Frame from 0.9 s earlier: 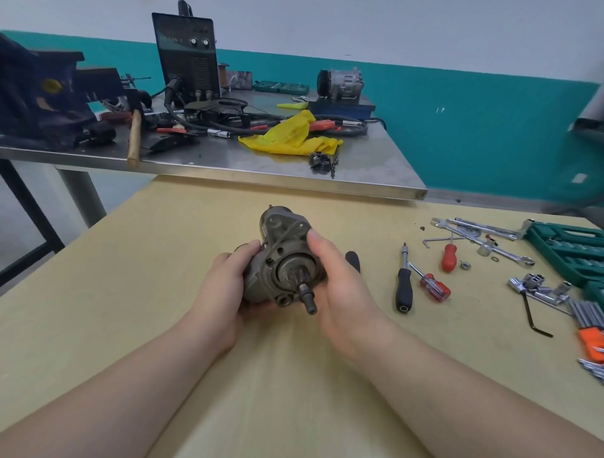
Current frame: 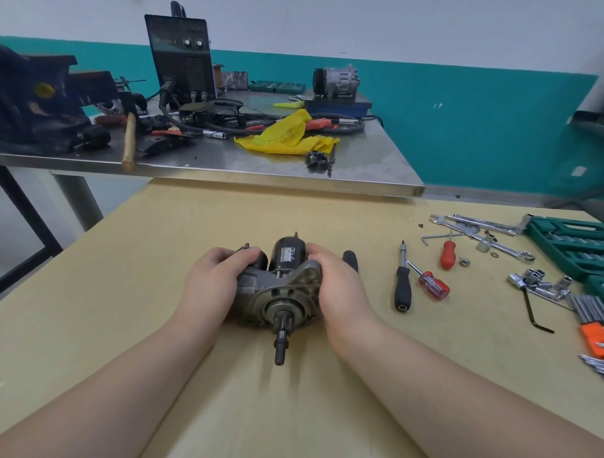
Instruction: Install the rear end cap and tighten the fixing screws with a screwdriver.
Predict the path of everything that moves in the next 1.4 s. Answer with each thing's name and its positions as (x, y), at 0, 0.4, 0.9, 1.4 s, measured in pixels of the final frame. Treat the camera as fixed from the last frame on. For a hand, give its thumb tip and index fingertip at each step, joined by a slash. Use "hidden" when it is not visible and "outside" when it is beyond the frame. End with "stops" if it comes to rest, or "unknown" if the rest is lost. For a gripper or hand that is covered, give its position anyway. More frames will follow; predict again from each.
gray and black starter motor: (278, 288) (286, 287) (310, 280) (331, 274)
left hand: (259, 250)/(253, 261) (268, 258)/(266, 252) (297, 281)/(270, 235) (323, 272)/(294, 230)
right hand: (308, 264)/(289, 265) (314, 252)/(306, 239) (357, 241)/(339, 237) (379, 234)/(342, 247)

